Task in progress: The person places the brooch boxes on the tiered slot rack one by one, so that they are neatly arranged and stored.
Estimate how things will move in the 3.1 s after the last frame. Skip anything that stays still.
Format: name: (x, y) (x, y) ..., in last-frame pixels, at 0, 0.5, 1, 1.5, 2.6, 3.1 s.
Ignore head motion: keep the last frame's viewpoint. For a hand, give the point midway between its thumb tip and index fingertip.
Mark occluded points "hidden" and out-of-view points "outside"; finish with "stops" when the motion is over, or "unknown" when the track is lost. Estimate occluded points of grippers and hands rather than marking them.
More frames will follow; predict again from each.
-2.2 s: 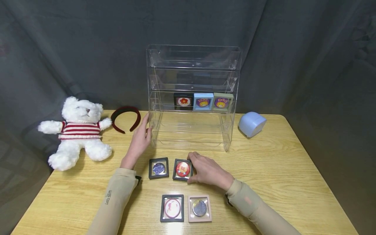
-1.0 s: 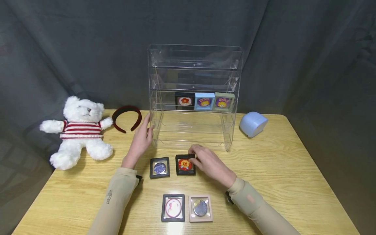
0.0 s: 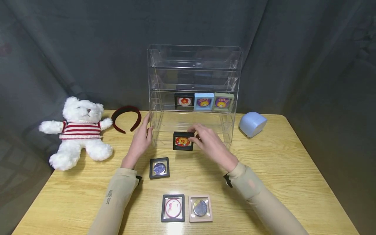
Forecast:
black brooch box with red and gold badge: (183, 142) (181, 131) (179, 122) (175, 117) (163, 96) (162, 89)
right hand: (189, 136) (188, 125) (186, 116) (182, 110) (171, 91) (172, 86)

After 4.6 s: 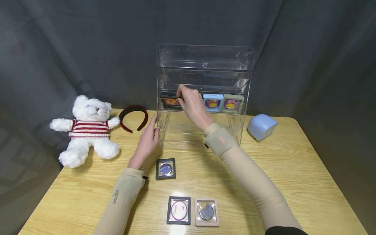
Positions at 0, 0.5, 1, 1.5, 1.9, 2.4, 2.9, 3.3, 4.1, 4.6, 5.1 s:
right hand: (178, 96) (179, 95) (181, 96) (194, 99) (201, 102) (206, 116) (211, 139) (213, 164) (212, 200) (211, 211) (211, 218)

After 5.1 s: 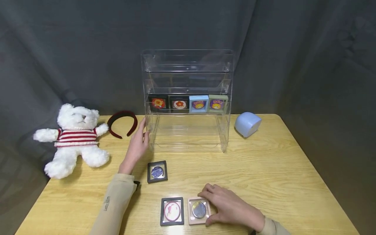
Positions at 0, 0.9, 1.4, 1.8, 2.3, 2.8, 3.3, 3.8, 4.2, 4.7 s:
pink brooch box with blue and yellow badge: (199, 210) (203, 198) (205, 190) (206, 184) (207, 170) (208, 155) (210, 137) (213, 127) (215, 115) (217, 116)
right hand: (203, 215) (208, 202) (212, 186) (213, 178) (216, 164) (217, 150) (219, 132) (222, 121) (224, 110) (225, 112)

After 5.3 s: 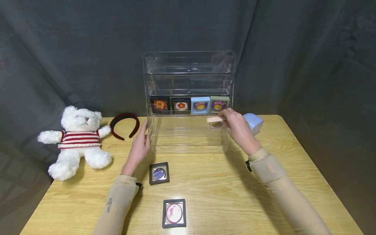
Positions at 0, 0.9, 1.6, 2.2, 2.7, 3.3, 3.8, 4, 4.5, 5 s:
right hand: (224, 119) (222, 120) (222, 120) (222, 120) (219, 126) (205, 158) (189, 188) (184, 199) (176, 213) (177, 220)

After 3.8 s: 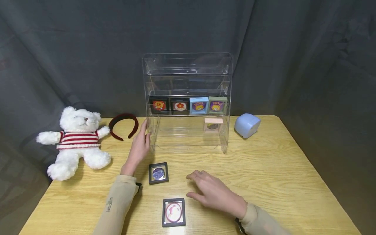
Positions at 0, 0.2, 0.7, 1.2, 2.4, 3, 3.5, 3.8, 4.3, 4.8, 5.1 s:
black brooch box with red flower on white badge: (174, 212) (174, 212) (174, 212) (174, 213) (180, 199) (185, 179) (188, 162) (191, 150) (192, 136) (192, 124) (192, 123)
right hand: (189, 187) (183, 198) (176, 212) (177, 219) (183, 193) (190, 173) (195, 157) (198, 145) (199, 131) (199, 120) (198, 118)

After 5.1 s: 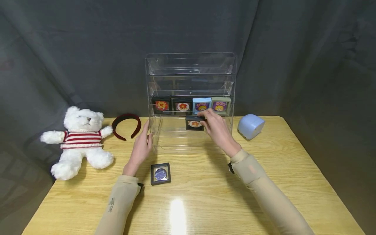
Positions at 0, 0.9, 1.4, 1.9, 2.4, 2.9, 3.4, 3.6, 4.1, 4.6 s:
right hand: (201, 118) (204, 121) (205, 121) (205, 120) (188, 141) (181, 154) (174, 166) (172, 170) (169, 174) (169, 175)

